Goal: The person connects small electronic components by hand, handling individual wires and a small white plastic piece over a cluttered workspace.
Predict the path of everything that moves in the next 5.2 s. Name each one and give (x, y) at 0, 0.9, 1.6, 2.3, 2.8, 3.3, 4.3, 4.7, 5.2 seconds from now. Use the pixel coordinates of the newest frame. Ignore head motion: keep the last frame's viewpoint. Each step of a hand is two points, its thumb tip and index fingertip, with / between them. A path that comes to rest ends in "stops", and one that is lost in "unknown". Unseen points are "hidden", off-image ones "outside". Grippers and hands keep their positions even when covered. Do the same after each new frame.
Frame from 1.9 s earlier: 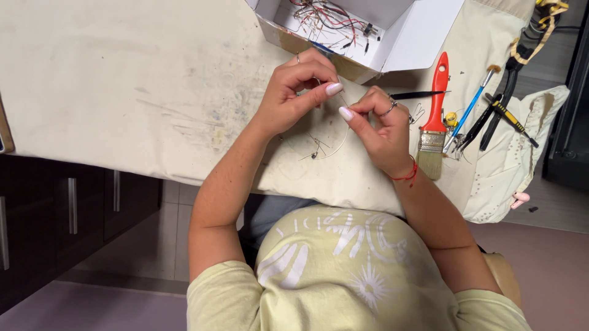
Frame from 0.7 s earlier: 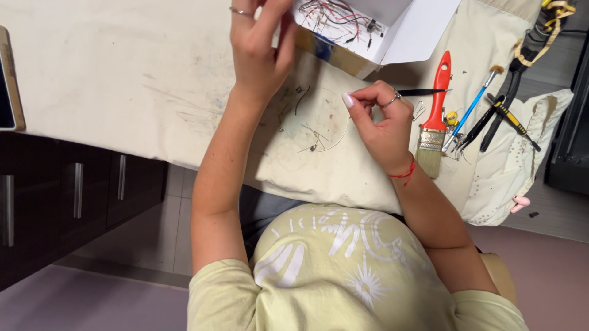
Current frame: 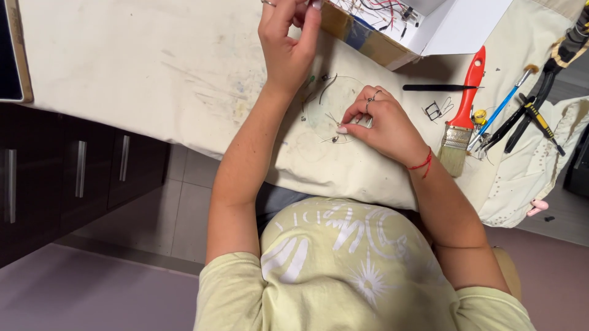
small resistor with thin wire leads: (337, 133) (371, 88) (373, 92) (379, 89) (379, 90) (378, 90) (381, 87) stops
left hand: (312, 6)/(314, 16) (368, 86)/(365, 88) (364, 115)/(367, 107) (373, 104)/(379, 87) (372, 93)/(371, 87) (372, 95)/(368, 92) (371, 91)/(369, 94) stops
right hand: (339, 130)/(344, 125) (372, 90)/(378, 90) (370, 85)/(378, 81) (382, 78)/(386, 77) (387, 73)/(389, 72) (379, 78)/(385, 78) (389, 72)/(385, 81) (390, 76)/(386, 85) (382, 78)/(385, 77)

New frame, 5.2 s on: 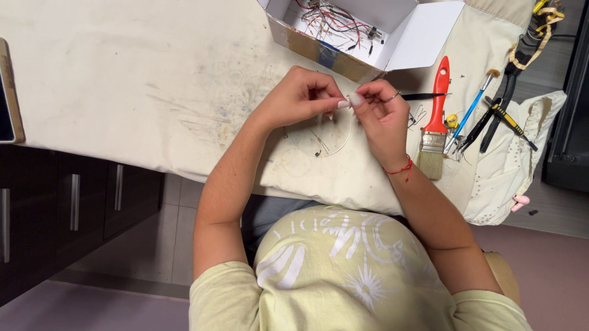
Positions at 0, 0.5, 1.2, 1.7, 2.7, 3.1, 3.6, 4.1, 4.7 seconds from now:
left hand: (343, 106)/(341, 108) (343, 108)/(348, 107) (342, 107)/(345, 107) (344, 105)/(348, 107) (347, 109)/(352, 105) stops
right hand: (353, 94)/(356, 92) (349, 93)/(357, 93) (357, 91)/(359, 93) (354, 93)/(358, 89) (357, 91)/(363, 92) stops

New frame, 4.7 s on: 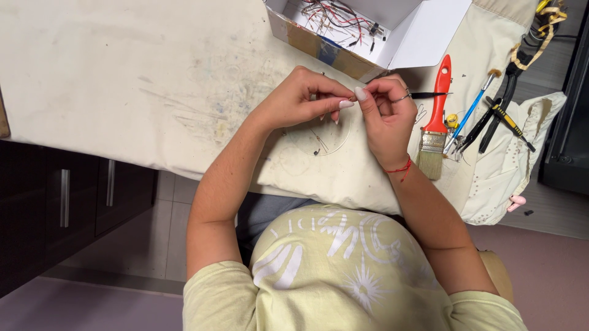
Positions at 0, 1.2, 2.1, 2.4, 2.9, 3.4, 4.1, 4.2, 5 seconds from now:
left hand: (348, 105)/(357, 102) (348, 103)/(348, 105) (349, 107)/(344, 112) (347, 107)/(343, 113) (351, 104)/(350, 105) (349, 110)/(352, 104) (347, 112)/(356, 109) (347, 110)/(355, 107) (347, 91)/(348, 87)
right hand: (362, 88)/(366, 90) (359, 89)/(363, 90) (359, 91)/(361, 96) (361, 91)/(363, 94) (388, 81)/(386, 81) (363, 85)/(365, 85) (370, 86)/(368, 88) (372, 85)/(369, 89) (350, 95)/(351, 94)

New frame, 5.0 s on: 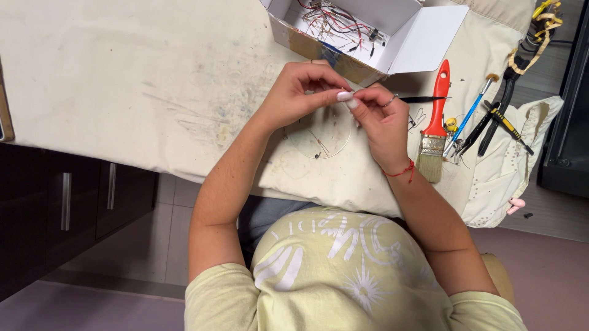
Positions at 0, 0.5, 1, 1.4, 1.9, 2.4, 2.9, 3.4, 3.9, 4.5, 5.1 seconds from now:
small resistor with thin wire leads: (351, 94) (351, 93) (355, 99) (352, 100) (359, 106) (356, 107) (356, 107) (359, 101) (362, 100) (354, 103) (318, 12)
left hand: (348, 95)/(349, 92) (346, 94)/(348, 94) (350, 104)/(355, 101) (351, 115)/(356, 112) (349, 122)/(356, 115) (348, 119)/(355, 110) (348, 116)/(355, 110) (351, 119)/(360, 110) (349, 124)/(361, 107) (346, 110)/(349, 103) (309, 31)/(317, 16)
right hand: (351, 99)/(351, 98) (357, 98)/(356, 93) (362, 92)/(356, 87) (355, 98)/(355, 96) (364, 94)/(364, 98) (362, 97)/(363, 99) (361, 94)/(363, 99) (364, 95)/(361, 99) (366, 92)/(367, 93) (371, 91)/(369, 84) (385, 91)/(372, 97)

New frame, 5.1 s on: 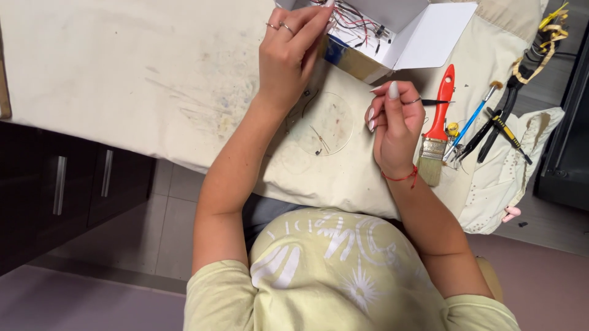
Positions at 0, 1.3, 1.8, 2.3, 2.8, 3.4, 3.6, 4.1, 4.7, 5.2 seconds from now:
small resistor with thin wire leads: (323, 142) (323, 142) (323, 142) (331, 135) (330, 139) (345, 115) (357, 100) (354, 105) (332, 90) (315, 88)
left hand: (321, 23)/(331, 8) (293, 30)/(296, 35) (300, 32)/(302, 30) (303, 35)/(308, 28) (305, 38)/(311, 32) (336, 63)/(338, 63) (348, 102)/(353, 96) (348, 107)/(346, 109) (327, 90)/(326, 95) (309, 86)/(309, 92)
right hand: (392, 89)/(379, 94) (321, 158)/(307, 126) (320, 158)/(306, 127) (318, 159)/(329, 126) (320, 147)/(332, 130) (346, 106)/(358, 100) (361, 97)/(375, 94) (365, 97)/(376, 89) (344, 117)/(327, 99) (340, 126)/(324, 106)

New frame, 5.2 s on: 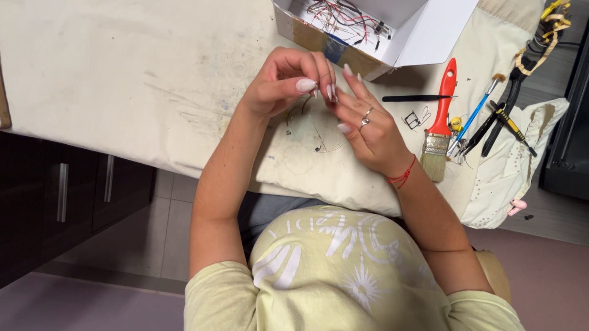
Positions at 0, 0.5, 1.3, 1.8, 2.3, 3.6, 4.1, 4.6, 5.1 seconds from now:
small resistor with thin wire leads: (316, 86) (296, 72) (312, 145) (311, 176) (326, 173) (359, 99) (361, 99) (364, 98) (367, 99)
left hand: (311, 86)/(311, 92) (291, 71)/(296, 83) (309, 141)/(312, 140) (321, 152)/(324, 150) (333, 150)/(335, 148) (352, 106)/(355, 103) (352, 108)/(358, 100) (356, 115)/(365, 103) (358, 116)/(367, 101)
right hand: (344, 125)/(327, 104) (360, 111)/(346, 78) (338, 122)/(350, 93) (332, 127)/(335, 110) (335, 129)/(343, 108) (368, 93)/(365, 93) (371, 91)/(366, 91) (373, 88)/(371, 90) (376, 85)/(376, 91)

